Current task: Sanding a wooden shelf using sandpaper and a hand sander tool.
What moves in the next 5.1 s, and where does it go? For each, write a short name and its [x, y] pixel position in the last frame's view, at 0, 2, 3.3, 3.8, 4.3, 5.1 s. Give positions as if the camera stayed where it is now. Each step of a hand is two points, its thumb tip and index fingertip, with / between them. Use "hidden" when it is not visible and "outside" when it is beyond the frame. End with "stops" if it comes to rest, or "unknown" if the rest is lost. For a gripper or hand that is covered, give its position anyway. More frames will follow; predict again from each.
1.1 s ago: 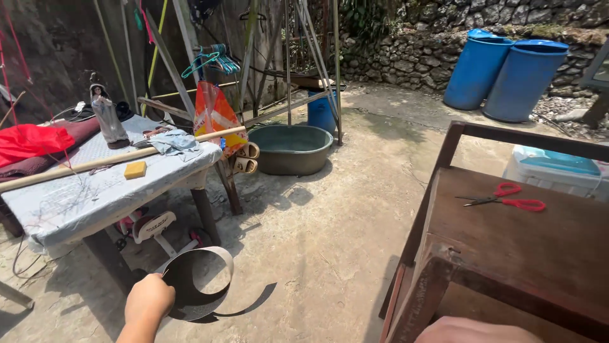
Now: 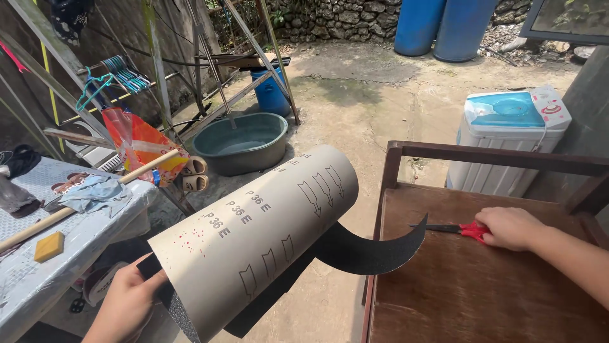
large sandpaper roll: [257, 238] [429, 260] [429, 260] [429, 260] [444, 250] [409, 228]
red-handled scissors: [462, 230] hidden hidden [576, 159] outside [583, 265]
small worn sandpaper sheet: hidden outside [289, 290] [452, 188] [509, 161] [521, 293]
left hand: [170, 268]/[177, 253] outside [265, 283]/[263, 282] [388, 166]/[388, 167] [496, 260]/[458, 187] [427, 223]/[446, 224]

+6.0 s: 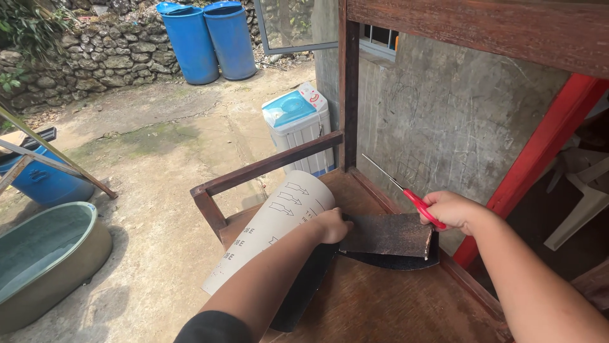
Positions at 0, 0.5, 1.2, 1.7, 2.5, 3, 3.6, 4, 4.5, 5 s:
large sandpaper roll: [271, 238] [268, 232] [261, 237] [264, 235] [266, 244] [266, 243] [261, 246] stops
red-handled scissors: [406, 192] [445, 159] [462, 158] [452, 164] [416, 200] [420, 195] [415, 195] [410, 197] [405, 196] [419, 181]
small worn sandpaper sheet: [385, 235] [375, 217] [371, 200] [379, 214] [387, 248] [384, 242] [383, 241] [378, 241] [384, 238] [382, 232]
left hand: [351, 223]/[339, 214] [331, 202]/[337, 203] [327, 194]/[333, 191] [333, 194]/[340, 193] [339, 234]/[334, 223] [340, 228]/[333, 214] [336, 229]/[330, 214] [337, 234]/[332, 224] [343, 235]/[332, 228] [338, 230]/[329, 232]
right hand: [421, 221]/[421, 215] [427, 190]/[432, 189] [430, 169]/[423, 172] [424, 193]/[428, 188] [428, 226]/[440, 208] [425, 222]/[437, 203] [422, 223]/[431, 203] [421, 226]/[429, 207] [420, 220]/[427, 204] [420, 211]/[426, 193]

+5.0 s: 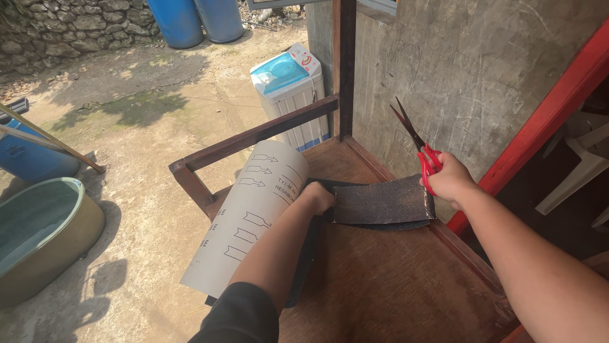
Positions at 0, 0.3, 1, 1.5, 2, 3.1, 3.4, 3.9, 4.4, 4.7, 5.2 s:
large sandpaper roll: [249, 219] [248, 219] [249, 223] [249, 221] [248, 221] [245, 221] [246, 220] [262, 221] [254, 226] [254, 229] [253, 231]
red-handled scissors: [422, 148] [424, 157] [414, 168] [412, 172] [403, 181] [405, 166] [418, 137] [454, 135] [433, 97] [358, 103] [407, 161]
small worn sandpaper sheet: [381, 203] [383, 205] [382, 208] [380, 213] [379, 215] [380, 207] [388, 179] [383, 169] [372, 158] [346, 162] [378, 195]
left hand: [334, 201]/[325, 204] [336, 199]/[326, 203] [339, 196]/[331, 198] [337, 199]/[323, 199] [335, 200]/[324, 199] [337, 199]/[325, 198] [319, 159]/[329, 175] [325, 178]/[332, 172] [327, 192]/[327, 195] [332, 204]/[327, 200] [337, 212]/[327, 208]
right hand: [421, 179]/[429, 161] [428, 184]/[434, 174] [421, 195]/[426, 179] [425, 196]/[428, 181] [421, 202]/[425, 189] [430, 189]/[430, 177] [434, 163]/[439, 138] [438, 164]/[463, 149] [411, 134]/[426, 111] [358, 141]/[369, 119] [416, 184]/[425, 175]

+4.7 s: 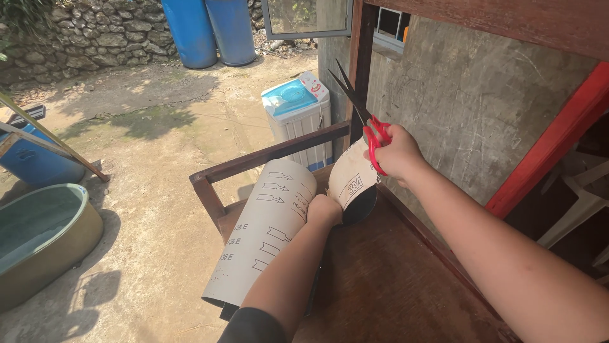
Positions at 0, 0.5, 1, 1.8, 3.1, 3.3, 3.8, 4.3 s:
large sandpaper roll: [263, 233] [263, 235] [262, 237] [266, 238] [280, 240] stops
red-handled scissors: [367, 122] [408, 179] [407, 191] [407, 199] [423, 191] [421, 191] [413, 189] [415, 162]
small worn sandpaper sheet: [353, 175] [380, 208] [378, 215] [382, 219] [381, 215] [382, 215] [378, 216] [375, 208]
left hand: [336, 216]/[331, 211] [341, 222]/[332, 219] [333, 211]/[325, 217] [342, 218]/[345, 212] [391, 234]/[373, 199] [390, 218]/[376, 200] [391, 229]/[375, 202] [393, 230]/[365, 193]
right hand: [366, 155]/[376, 136] [416, 200]/[424, 192] [416, 204]/[426, 197] [419, 211]/[428, 202] [418, 206]/[420, 206] [417, 208]/[422, 207] [414, 209]/[420, 202] [411, 188]/[415, 182]

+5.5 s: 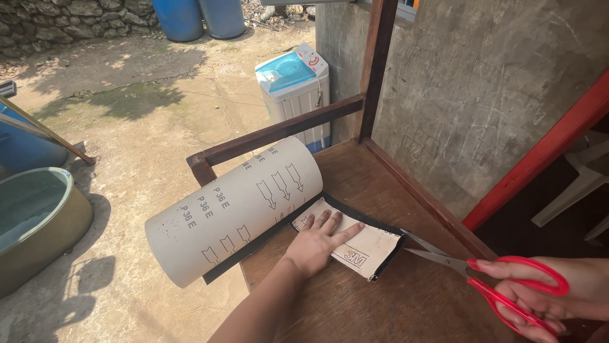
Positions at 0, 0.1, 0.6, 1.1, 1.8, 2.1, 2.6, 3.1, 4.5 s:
large sandpaper roll: [238, 210] [238, 210] [238, 210] [238, 210] [238, 210] [238, 210] [238, 210] [230, 213] [266, 194]
red-handled scissors: [466, 268] [461, 268] [441, 263] [442, 260] [425, 237] [422, 237] [417, 234] [407, 230] [427, 254]
small worn sandpaper sheet: [350, 240] [349, 241] [351, 246] [352, 245] [345, 234] [345, 234] [346, 234] [345, 234] [365, 243]
left hand: [334, 242]/[363, 224] [336, 242]/[365, 227] [336, 244]/[365, 233] [337, 244]/[366, 231] [333, 237]/[364, 223] [332, 237]/[363, 222] [333, 239]/[363, 222] [334, 239]/[361, 222] [360, 249]/[368, 229]
right hand: [485, 257]/[528, 311] [483, 260]/[522, 314] [457, 256]/[497, 300] [457, 266]/[506, 287] [431, 235]/[470, 257] [428, 229]/[467, 262] [426, 238]/[466, 255] [420, 238]/[446, 250] [444, 279]/[471, 295]

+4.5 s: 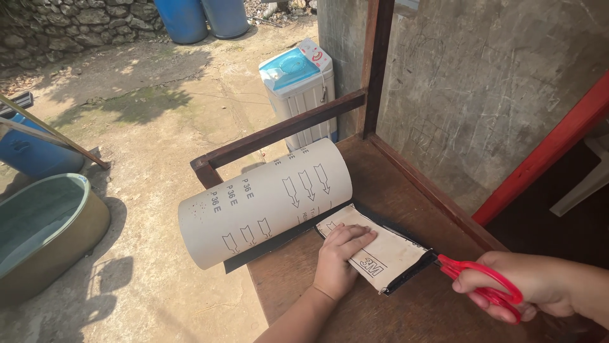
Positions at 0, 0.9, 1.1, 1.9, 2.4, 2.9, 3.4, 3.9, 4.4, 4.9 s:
large sandpaper roll: [266, 202] [256, 203] [256, 203] [256, 203] [252, 204] [254, 205] [259, 208] [264, 205] [265, 210] [244, 197]
red-handled scissors: [440, 259] [422, 262] [421, 262] [404, 258] [397, 259] [394, 255] [399, 253] [405, 256] [398, 245] [407, 222]
small worn sandpaper sheet: [373, 248] [356, 249] [358, 249] [348, 243] [345, 245] [347, 244] [350, 246] [355, 248] [339, 273] [309, 233]
left hand: [368, 254]/[375, 233] [321, 255]/[338, 287] [341, 250]/[357, 259] [348, 258]/[351, 259] [347, 259]/[351, 261] [350, 260]/[354, 261] [353, 261]/[358, 262] [358, 264]/[362, 266] [328, 284]/[334, 286] [288, 235]/[297, 251]
right hand: [459, 286]/[489, 304] [434, 275]/[468, 304] [433, 276]/[466, 304] [414, 281]/[441, 292] [401, 274]/[424, 286] [394, 270]/[415, 282] [388, 264]/[408, 274] [391, 248]/[402, 267] [405, 261]/[450, 265] [429, 229]/[460, 256]

